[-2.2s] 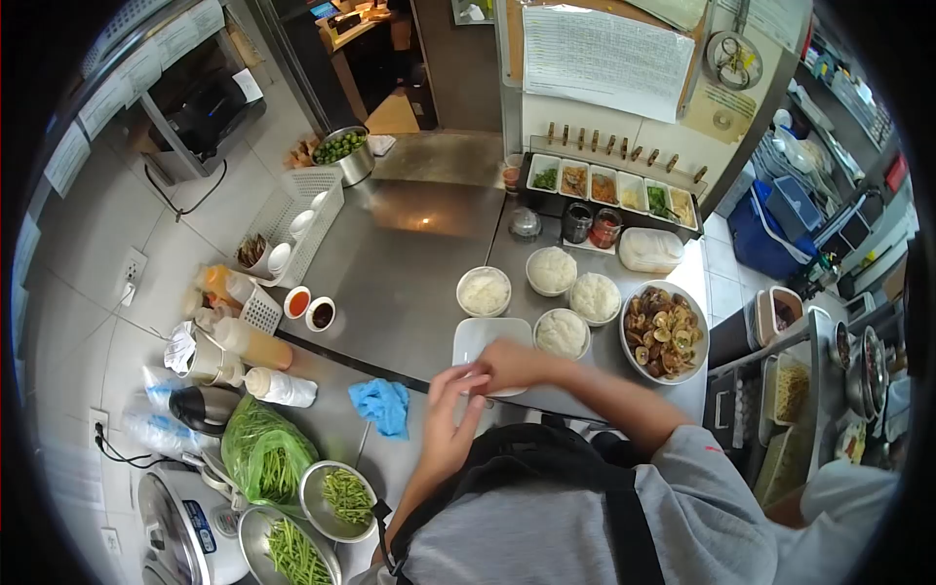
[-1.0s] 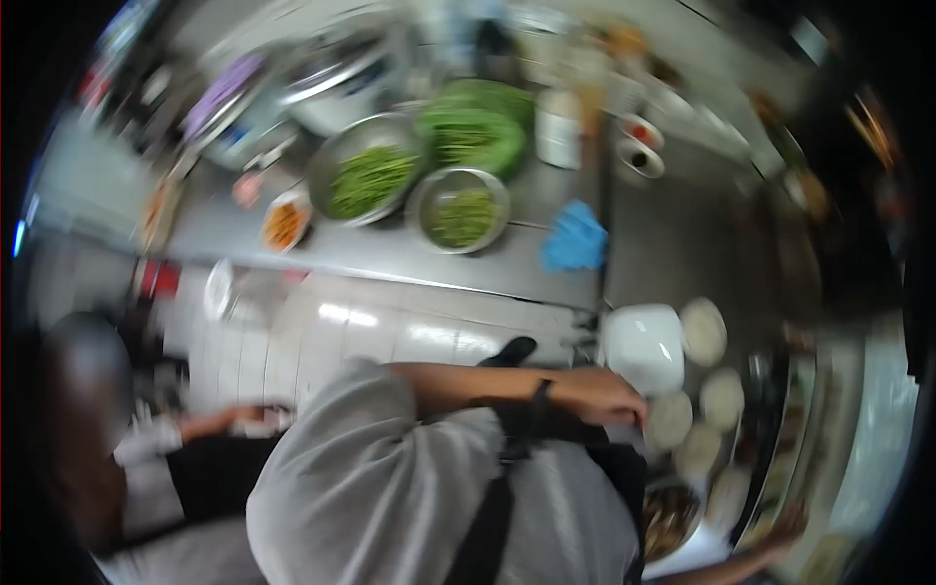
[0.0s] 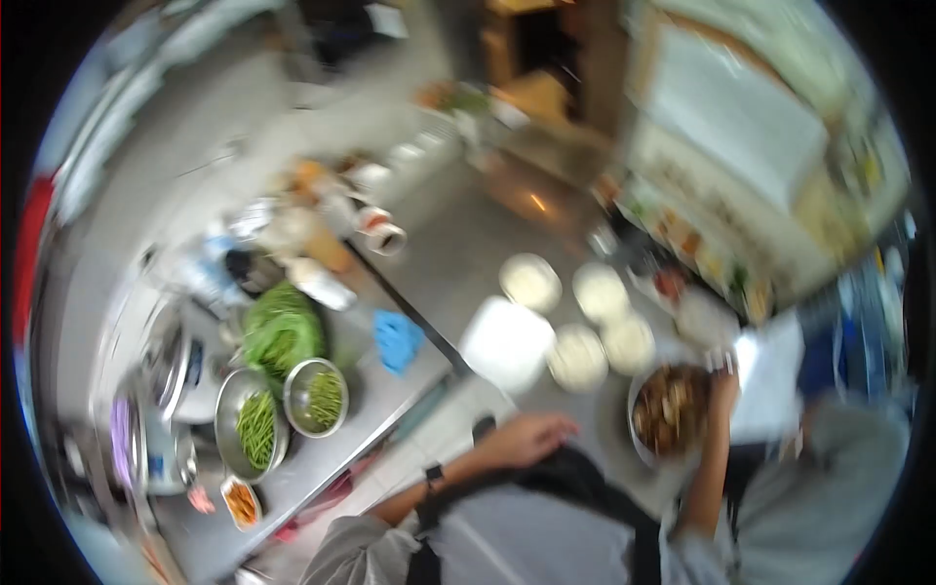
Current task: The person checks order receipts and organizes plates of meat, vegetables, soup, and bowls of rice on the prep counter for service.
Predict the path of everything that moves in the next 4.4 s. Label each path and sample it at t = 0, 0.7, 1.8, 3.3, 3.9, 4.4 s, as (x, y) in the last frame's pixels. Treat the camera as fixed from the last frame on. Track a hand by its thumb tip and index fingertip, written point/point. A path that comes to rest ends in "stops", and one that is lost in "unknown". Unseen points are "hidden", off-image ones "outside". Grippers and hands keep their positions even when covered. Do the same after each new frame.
white order receipt: hidden (131, 98) (131, 98) (131, 98) (140, 83) (149, 73)
white order receipt: hidden (104, 138) (104, 138) (104, 138) (104, 138) (123, 102)
wooden clothespin: (717, 361) hidden (575, 429) hidden hidden hidden
left hand: (562, 437)/(574, 432) (293, 405)/(301, 403) (198, 485)/(195, 482) (118, 145)/(130, 143) (154, 84)/(154, 91) (139, 88)/(151, 96)
right hand: (719, 363)/(727, 352) (674, 323)/(668, 313) (316, 447)/(309, 447) (348, 415)/(341, 408) (364, 365)/(347, 368) (386, 344)/(368, 346)

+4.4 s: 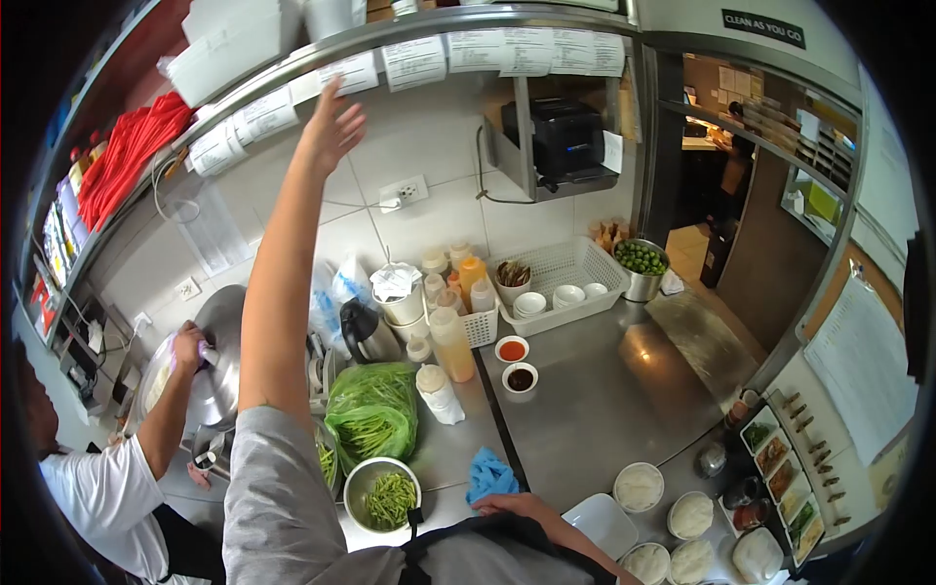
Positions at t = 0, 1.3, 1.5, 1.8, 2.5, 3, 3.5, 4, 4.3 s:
left hand: (335, 86)/(345, 102) (260, 125)/(267, 131) (268, 117)/(277, 123) (263, 123)/(274, 128) (250, 122)/(260, 129) (249, 121)/(262, 125) (253, 121)/(289, 124) (255, 123)/(299, 139) (255, 124)/(300, 143)
right hand: (498, 514)/(478, 505) (473, 511)/(469, 508) stops

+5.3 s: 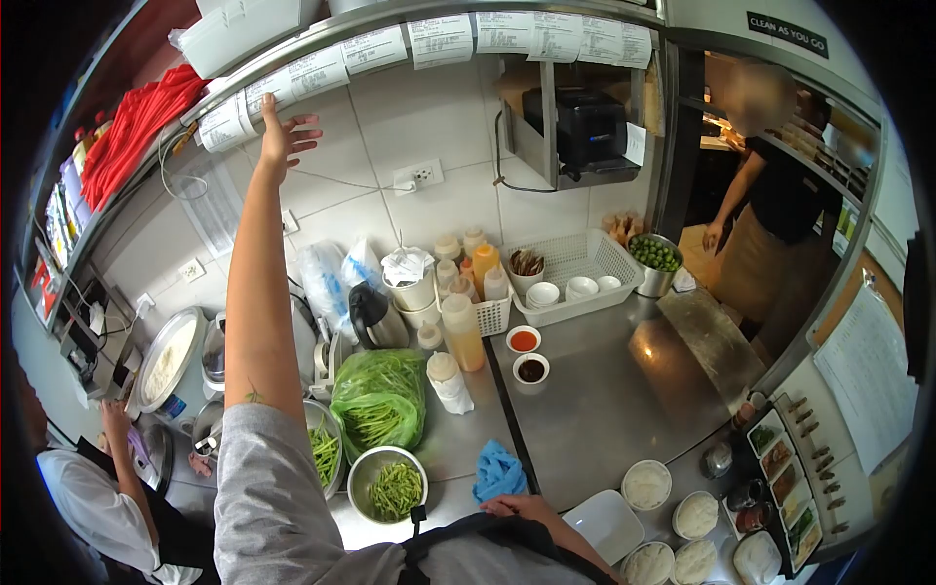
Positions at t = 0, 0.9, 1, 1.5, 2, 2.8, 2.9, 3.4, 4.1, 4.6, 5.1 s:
square white bowl of orange meat: (239, 502) (239, 502) (239, 502) (239, 502) (239, 502) (235, 498) (265, 487) (635, 509) (737, 529) (744, 526) (746, 535)
metal spoon: hidden hidden hidden hidden hidden hidden hidden (760, 519) (773, 520) (774, 530) (766, 540)
white order receipt: (268, 97) (401, 240) (404, 239) hidden hidden hidden hidden hidden hidden hidden hidden
left hand: (272, 97)/(316, 118) (396, 226)/(395, 223) (398, 228)/(395, 230) (370, 279)/(355, 261) (233, 527)/(225, 537) (219, 521)/(226, 514) (242, 513)/(250, 503) (583, 521)/(600, 503) (705, 524)/(717, 510) (713, 520)/(725, 507) (716, 526)/(729, 513)
right hand: (492, 507)/(486, 506) (493, 488)/(491, 490) (493, 487)/(490, 491) (479, 497)/(476, 500) (380, 533)/(380, 532) (383, 539)/(384, 533) (450, 525)/(451, 517) (769, 523)/(772, 520) (780, 541)/(779, 532) (773, 565)/(773, 555) (765, 567)/(775, 547)

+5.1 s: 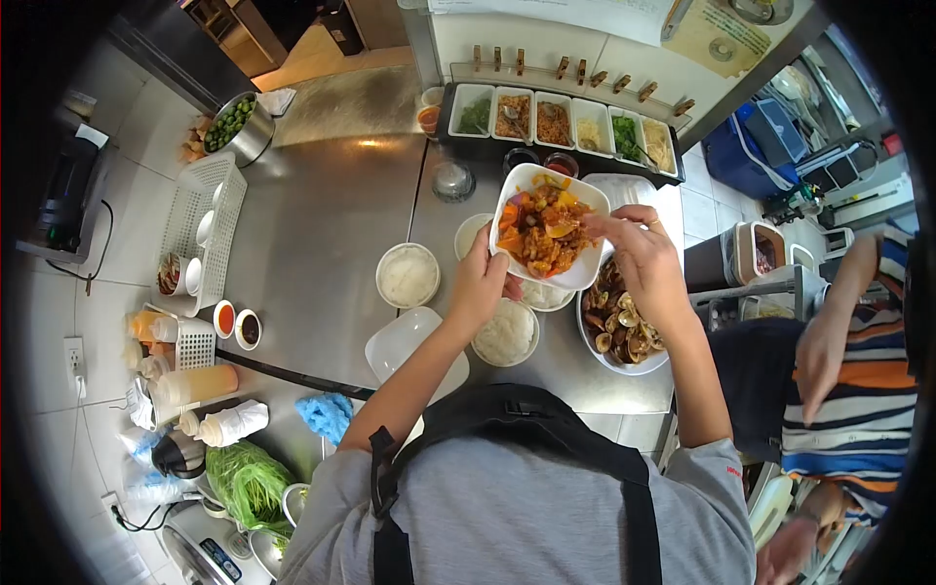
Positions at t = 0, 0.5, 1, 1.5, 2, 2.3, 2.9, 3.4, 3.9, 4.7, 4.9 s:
square white bowl of orange meat: (548, 227) (524, 220) (478, 216) (453, 198) (496, 161) (505, 164) (314, 248) (229, 360) (296, 348) (309, 338) (309, 337)
blue cloth: (325, 415) (325, 415) (325, 415) (325, 415) (325, 415) (325, 415) (325, 415) (328, 403) (302, 236) (313, 267) (311, 264)
metal spoon: (573, 222) (582, 147) (554, 125) (555, 120) (576, 109) (538, 148) (554, 130) hidden hidden hidden hidden
left hand: (501, 254)/(504, 223) (481, 257)/(484, 225) (434, 262)/(437, 228) (413, 245)/(416, 215) (457, 194)/(463, 179) (463, 196)/(472, 186) (293, 295)/(304, 277) (224, 416)/(225, 388) (289, 374)/(293, 350) (291, 358)/(291, 338) (295, 359)/(293, 340)
right hand: (616, 244)/(598, 219) (629, 178)/(610, 161) (561, 135)/(572, 130) (573, 127)/(565, 122) (613, 138)/(602, 125) (599, 181)/(578, 156) (571, 136)/(563, 122) (338, 407)/(327, 406) (286, 226)/(295, 216) (292, 302)/(288, 296) (308, 292)/(311, 282)

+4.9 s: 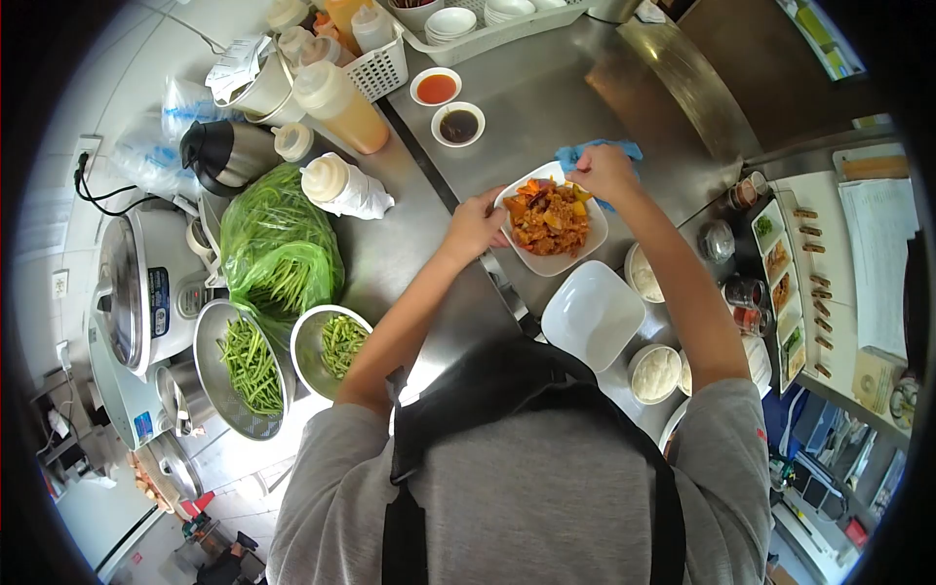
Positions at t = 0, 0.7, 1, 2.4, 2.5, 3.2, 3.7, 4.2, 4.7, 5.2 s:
blue cloth: (597, 164) (614, 181) (610, 181) (605, 162) (604, 163) (597, 184) (588, 175) (601, 177) (597, 174) (601, 186)
left hand: (500, 212)/(510, 192) (500, 231)/(502, 205) (501, 233)/(501, 207) (496, 229)/(503, 200) (494, 228)/(503, 200) (491, 222)/(499, 195) (488, 219)/(497, 195) (487, 217)/(493, 199) (487, 221)/(493, 203) (499, 184)/(502, 177)
right hand: (573, 179)/(583, 175) (629, 185)/(632, 174) (612, 187)/(611, 179) (553, 167)/(556, 161) (548, 165)/(549, 157) (564, 168)/(560, 157) (586, 147)/(587, 142) (587, 204)/(591, 201) (585, 206)/(587, 191) (597, 170)/(603, 161)

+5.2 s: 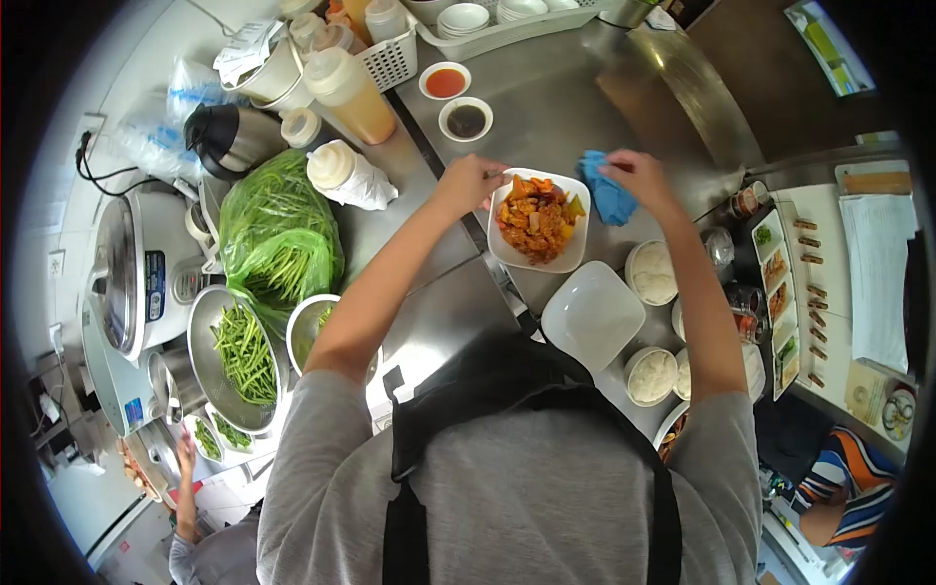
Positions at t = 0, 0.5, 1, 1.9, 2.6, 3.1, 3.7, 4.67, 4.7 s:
square white bowl of orange meat: (538, 221) (533, 211) (617, 146) (633, 128) stops
blue cloth: (605, 187) (610, 215) stops
wooden clothespin: (816, 292) (824, 297) (830, 301) (713, 142) (689, 134) stops
wooden clothespin: hidden hidden (760, 53) (760, 53) (727, 73) (700, 90) (724, 92) hidden hidden
left hand: (505, 179)/(508, 173) (486, 192)/(487, 186) (578, 134)/(575, 136) (628, 208)/(621, 178) (581, 220)/(587, 201) (591, 243)/(600, 231) (579, 234)/(587, 230) (527, 371)/(528, 362) (519, 382)/(519, 374)
right hand: (602, 171)/(608, 162) (606, 205)/(602, 191) (825, 310)/(827, 300) (718, 136)/(721, 140) (653, 67)/(651, 58) (698, 108)/(694, 101) (716, 105)/(720, 103) (824, 334)/(823, 334) (827, 328)/(826, 328)

